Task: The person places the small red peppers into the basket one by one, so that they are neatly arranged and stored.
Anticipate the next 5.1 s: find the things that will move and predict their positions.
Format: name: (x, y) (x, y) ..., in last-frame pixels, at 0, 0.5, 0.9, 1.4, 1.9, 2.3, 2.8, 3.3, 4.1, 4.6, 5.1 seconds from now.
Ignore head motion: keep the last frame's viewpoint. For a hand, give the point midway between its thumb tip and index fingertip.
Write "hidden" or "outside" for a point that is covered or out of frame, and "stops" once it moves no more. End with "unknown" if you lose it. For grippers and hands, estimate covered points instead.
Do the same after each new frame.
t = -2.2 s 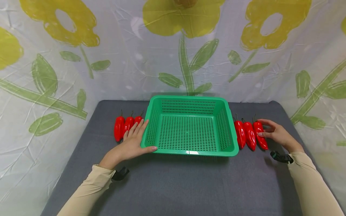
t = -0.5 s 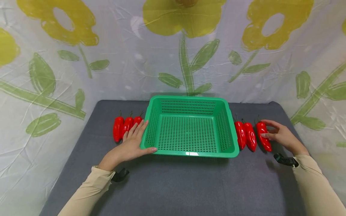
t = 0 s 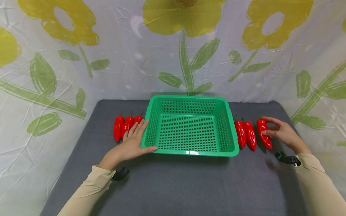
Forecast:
small red pepper: (264, 133) (262, 130) (258, 128) (255, 125) (249, 122) (243, 120) (235, 118) (225, 117) (210, 117) (200, 118) (193, 117)
right hand: (257, 125) (255, 121) (252, 119) (248, 116) (243, 113) (238, 110) (230, 108) (220, 106) (205, 107) (195, 108) (188, 108)

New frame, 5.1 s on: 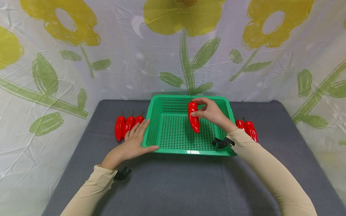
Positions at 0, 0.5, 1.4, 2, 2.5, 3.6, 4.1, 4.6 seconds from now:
small red pepper: (194, 117) (184, 118) (172, 122) (167, 123) (166, 127) (164, 128) stops
right hand: (188, 107) (179, 109) (168, 113) (164, 114) (162, 118) (161, 119) stops

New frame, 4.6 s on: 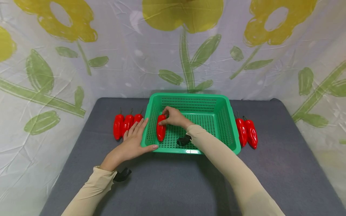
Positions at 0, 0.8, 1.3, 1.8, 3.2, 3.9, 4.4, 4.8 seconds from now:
right hand: (158, 119) (158, 119) (161, 114) (164, 108) (183, 103) (197, 101) (210, 100) (222, 101)

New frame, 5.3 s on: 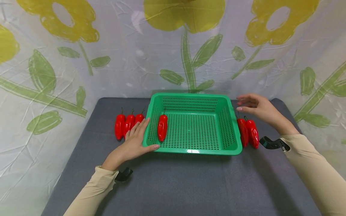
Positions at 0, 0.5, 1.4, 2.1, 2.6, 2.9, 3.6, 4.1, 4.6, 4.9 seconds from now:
right hand: (233, 103) (241, 106) (247, 113) (249, 118) (247, 121) (247, 122) stops

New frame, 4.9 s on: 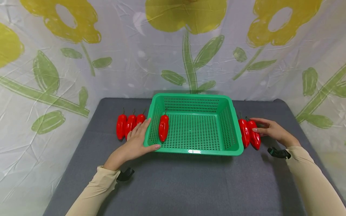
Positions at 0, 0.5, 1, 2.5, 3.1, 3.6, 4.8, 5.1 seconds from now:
small red pepper: (255, 134) (255, 135) (255, 136) (255, 134) (256, 134) (256, 132) (256, 125) (254, 124)
right hand: (248, 125) (248, 126) (249, 126) (250, 125) (252, 124) (252, 123) (251, 115) (249, 113)

